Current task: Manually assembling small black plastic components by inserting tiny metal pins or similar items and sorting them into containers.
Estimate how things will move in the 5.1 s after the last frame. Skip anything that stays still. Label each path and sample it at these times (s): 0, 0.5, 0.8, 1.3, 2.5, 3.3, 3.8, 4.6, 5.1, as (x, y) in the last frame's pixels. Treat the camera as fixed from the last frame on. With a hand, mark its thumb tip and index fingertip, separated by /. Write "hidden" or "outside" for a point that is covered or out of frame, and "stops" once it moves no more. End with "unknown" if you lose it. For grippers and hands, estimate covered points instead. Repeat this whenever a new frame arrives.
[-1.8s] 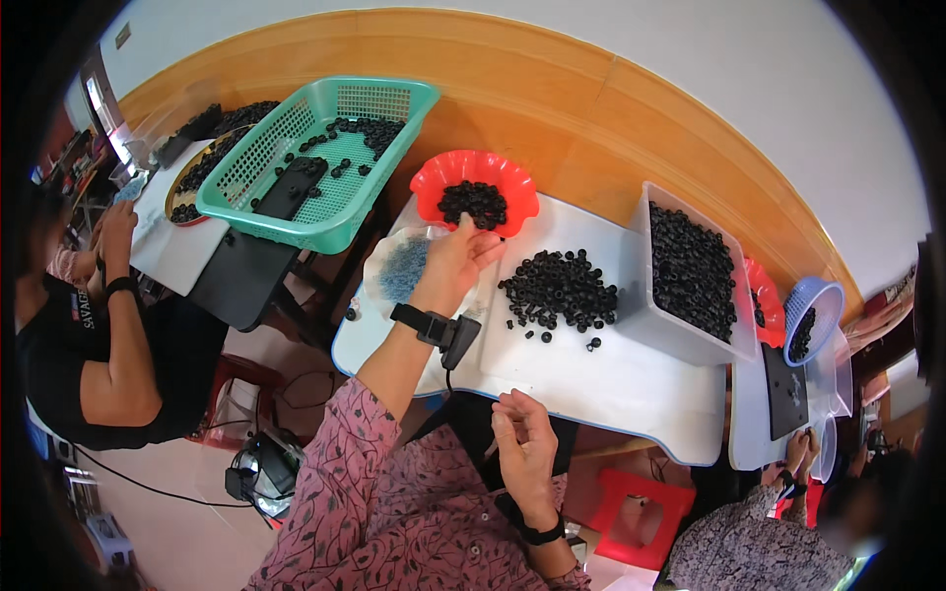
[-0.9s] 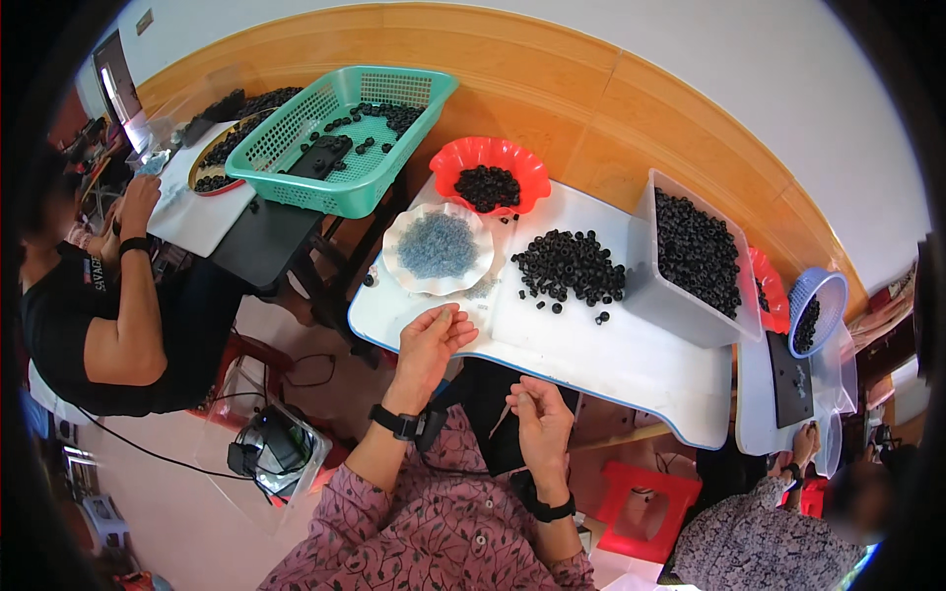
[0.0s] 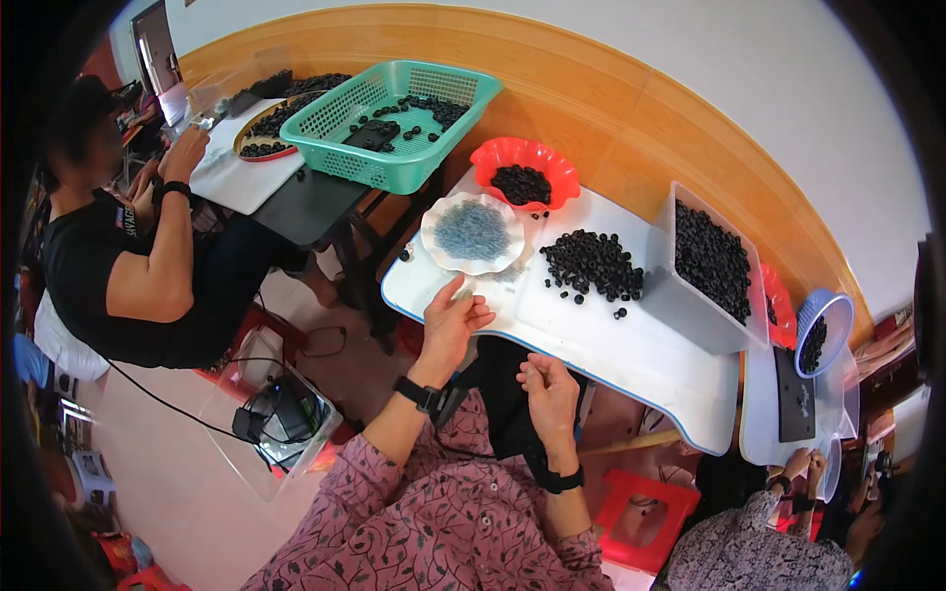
white scalloped dish of bluish clear parts: (473, 232) (473, 232) (473, 232) (473, 232) (473, 228) (455, 215) (443, 216) (426, 219) (434, 223)
left hand: (467, 296)/(464, 280) (453, 293)/(440, 265) (457, 301)/(436, 262) (459, 304)/(449, 260) (449, 252)/(451, 266) (424, 239)/(431, 249) (412, 246)/(421, 252) (393, 250)/(401, 255) (402, 254)/(410, 259)
right hand: (531, 367)/(530, 358) (516, 356)/(516, 347) (523, 355)/(522, 347) (538, 338)/(537, 332) (513, 330)/(511, 327) (474, 303)/(465, 271) (507, 289)/(500, 263) (488, 282)/(489, 265) (485, 302)/(479, 284)

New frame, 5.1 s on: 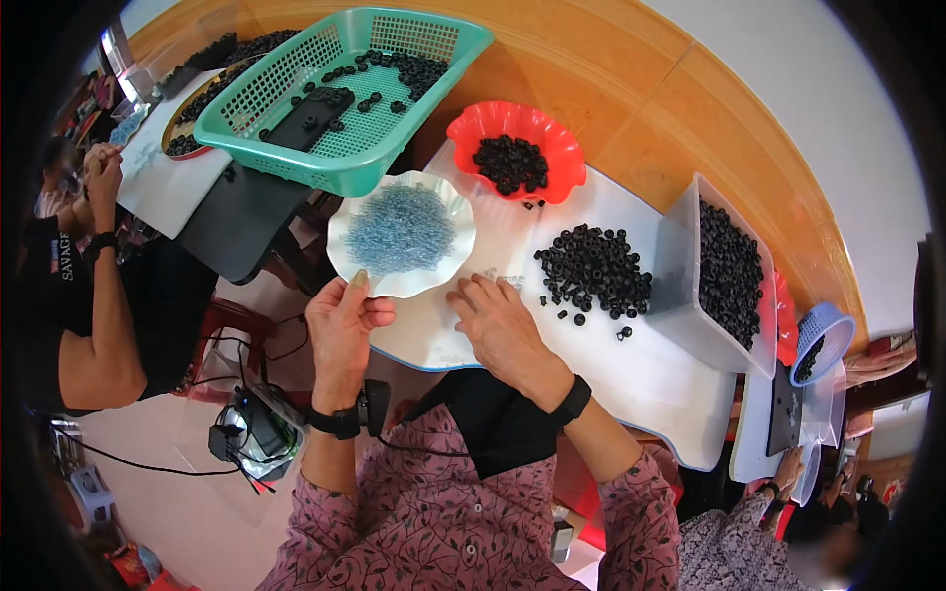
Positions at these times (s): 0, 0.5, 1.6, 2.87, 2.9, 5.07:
white scalloped dish of bluish clear parts: (401, 232) (433, 229) (444, 229) stops
small heap of clear rings: (498, 279) (495, 296) stops
left hand: (361, 273)/(372, 276) (400, 261)/(409, 270) (424, 274)/(435, 289) (478, 324)/(476, 317) stops
right hand: (467, 323)/(460, 301) (499, 337)/(497, 310) (511, 300)/(515, 273) (520, 350)/(520, 334) (518, 350)/(519, 333) (504, 335)/(508, 322)

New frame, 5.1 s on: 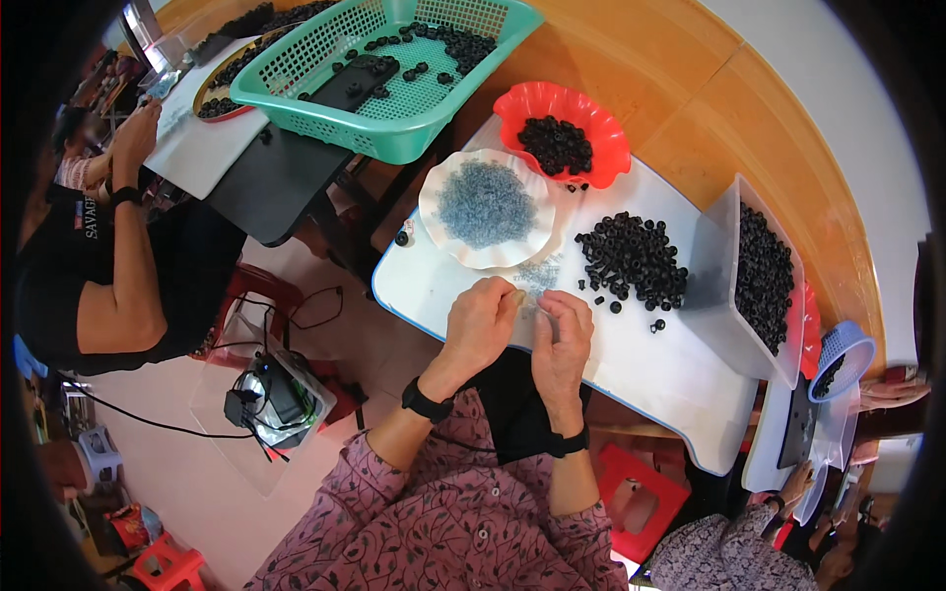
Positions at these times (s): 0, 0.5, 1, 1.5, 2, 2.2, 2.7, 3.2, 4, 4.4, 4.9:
left hand: (515, 299)/(509, 299) (517, 304)/(510, 303) (513, 310)/(504, 308) (512, 316)/(503, 314) (429, 271)/(423, 274) (422, 265)/(416, 267) (414, 260)/(410, 263) (503, 316)/(497, 313) (533, 321)/(535, 292) stops
right hand: (539, 318)/(545, 304) (536, 318)/(541, 307) (543, 318)/(546, 312) (542, 324)/(546, 320) (536, 323)/(545, 320) (542, 321)/(552, 318) (543, 318)/(551, 315) (546, 315)/(553, 310) (564, 323)/(565, 312) (563, 322)/(563, 313) (562, 345)/(563, 337)

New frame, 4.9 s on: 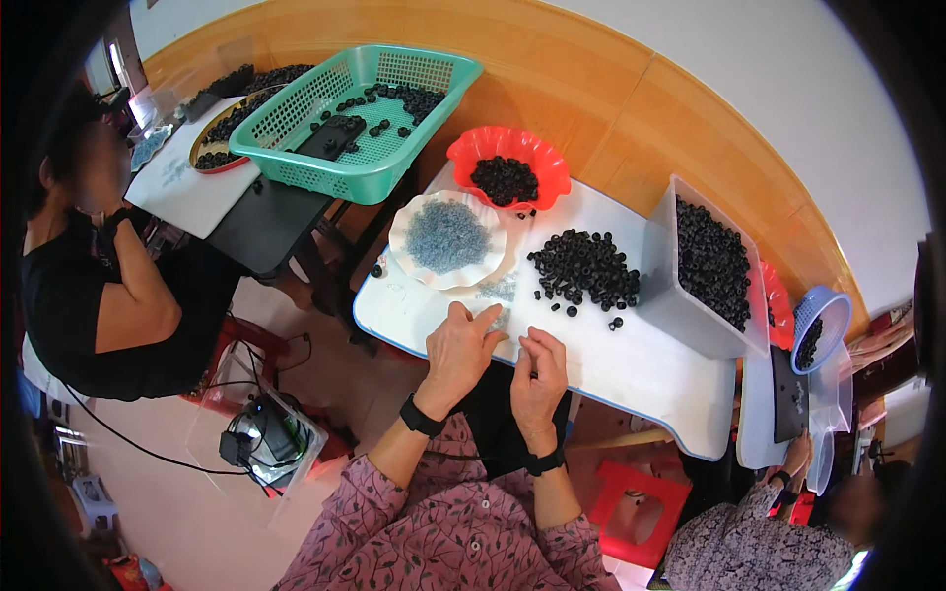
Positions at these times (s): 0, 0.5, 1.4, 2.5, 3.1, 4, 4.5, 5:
round black plastic cap: (572, 310) (572, 310) (572, 310) (578, 315) (539, 378) (498, 376) (468, 358) (471, 362)
left hand: (499, 336)/(494, 311) (489, 329)/(480, 302) (478, 322)/(478, 300) (541, 393)/(541, 385) (529, 377)/(539, 364) (489, 372)/(499, 364) (460, 358)/(474, 354) (462, 360)/(476, 358)
right hand: (527, 349)/(527, 340) (527, 350)/(526, 341) (531, 320)/(521, 298) (577, 324)/(584, 312) (538, 388)/(548, 370) (514, 369)/(516, 357) (486, 333)/(484, 319) (482, 329)/(482, 320)

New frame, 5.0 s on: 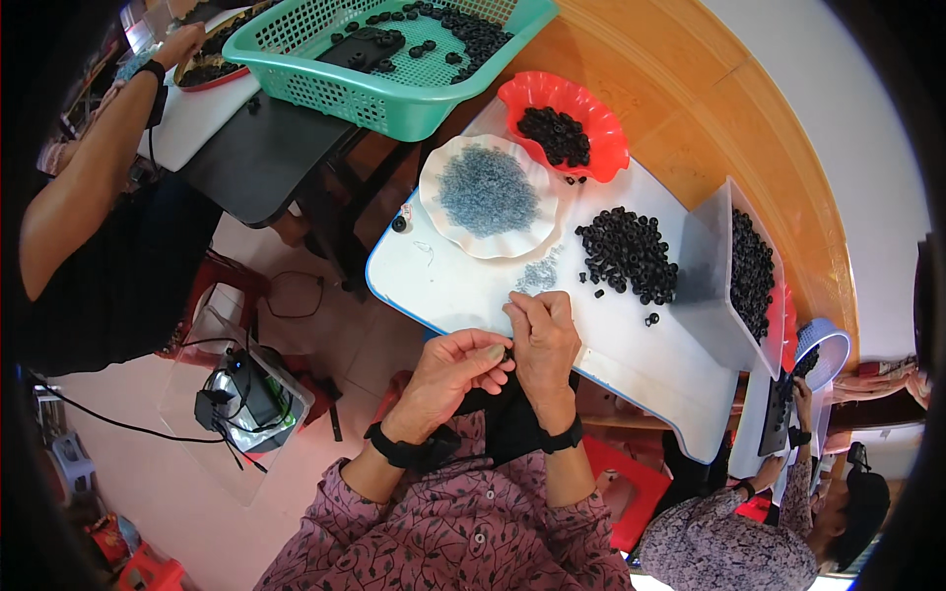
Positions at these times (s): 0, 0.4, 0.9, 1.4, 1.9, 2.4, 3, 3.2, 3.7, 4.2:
round black plastic cap: (508, 353) (508, 354) (517, 349) (553, 372) (559, 382) (559, 387) (571, 391) (572, 393) (570, 385) (564, 382)
tiny clear ring: hidden (510, 296) (534, 339) (557, 362) (556, 387) (556, 388) (566, 390) hidden hidden hidden
left hand: (496, 348)/(509, 344) (495, 349)/(508, 344) (502, 346)/(515, 332) (533, 368)/(549, 357) (541, 374)/(558, 364) (542, 378)/(558, 369) (555, 382)/(573, 377) (555, 384)/(571, 379) (553, 379)/(566, 374) (552, 376)/(565, 374)
right hand: (515, 309)/(519, 299) (517, 305)/(522, 298) (543, 343)/(545, 339) (567, 370)/(573, 358) (568, 387)/(581, 367) (565, 390)/(577, 368) (580, 393)/(584, 369) (574, 392)/(581, 373) (643, 351)/(647, 337) (631, 331)/(631, 317)

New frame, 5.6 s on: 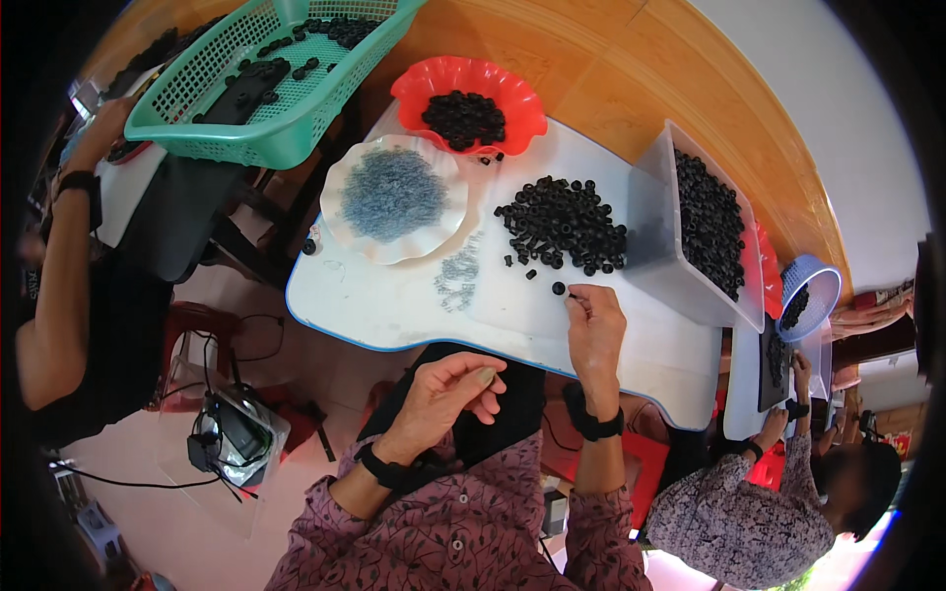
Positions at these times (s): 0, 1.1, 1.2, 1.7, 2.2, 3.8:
small black plastic plug: (572, 297) (506, 370) (505, 370) (506, 370) (505, 370) (512, 379)
right hand: (572, 303)/(574, 289) (512, 375)/(511, 357) (512, 377)/(510, 360) (511, 377)/(510, 362) (510, 376)/(509, 362) (516, 385)/(520, 370)

